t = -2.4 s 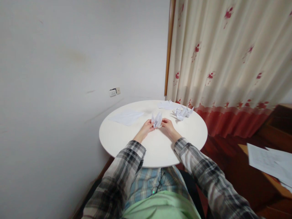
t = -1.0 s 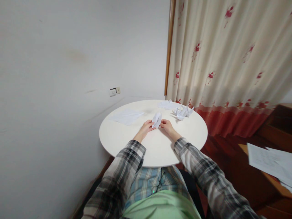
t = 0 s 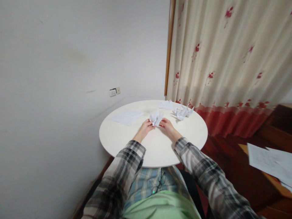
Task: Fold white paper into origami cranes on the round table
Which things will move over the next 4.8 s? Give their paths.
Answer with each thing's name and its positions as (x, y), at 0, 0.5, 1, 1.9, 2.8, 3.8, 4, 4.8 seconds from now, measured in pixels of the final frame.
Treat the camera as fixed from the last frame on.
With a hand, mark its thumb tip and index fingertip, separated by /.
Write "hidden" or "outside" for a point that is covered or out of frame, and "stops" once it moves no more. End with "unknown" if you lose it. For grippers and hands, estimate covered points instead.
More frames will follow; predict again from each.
left hand: (154, 122)/(153, 121) (155, 125)/(153, 125) (154, 125)/(152, 125) (153, 124)/(151, 125) (154, 125)/(150, 126) (155, 124)/(154, 123) (155, 124)/(153, 125) (152, 125)/(150, 126)

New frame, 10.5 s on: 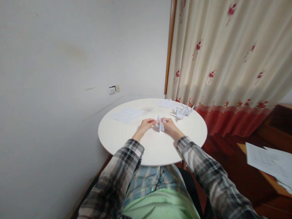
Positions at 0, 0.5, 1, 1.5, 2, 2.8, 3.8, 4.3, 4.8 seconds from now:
white paper crane: (160, 125) (160, 125) (160, 124) (157, 122) stops

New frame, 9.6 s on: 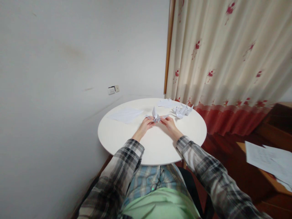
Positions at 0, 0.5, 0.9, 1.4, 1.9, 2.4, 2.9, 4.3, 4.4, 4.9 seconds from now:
white paper crane: (156, 117) (153, 119) (154, 119) (154, 119) (154, 120) (155, 122) (155, 124) (154, 120) stops
left hand: (154, 119)/(154, 119) (154, 120)/(150, 121) (154, 120)/(150, 120) (155, 121)/(151, 120) (156, 122)/(153, 119) (157, 124)/(154, 120) (157, 127)/(155, 121) (155, 122)/(152, 120) stops
right hand: (161, 118)/(160, 117) (158, 121)/(157, 119) (158, 121)/(157, 119) (158, 121)/(157, 120) (157, 122)/(158, 121) (166, 114)/(160, 116) (157, 123)/(158, 122) (158, 121)/(158, 122) (158, 121)/(159, 121) (156, 123)/(156, 128)

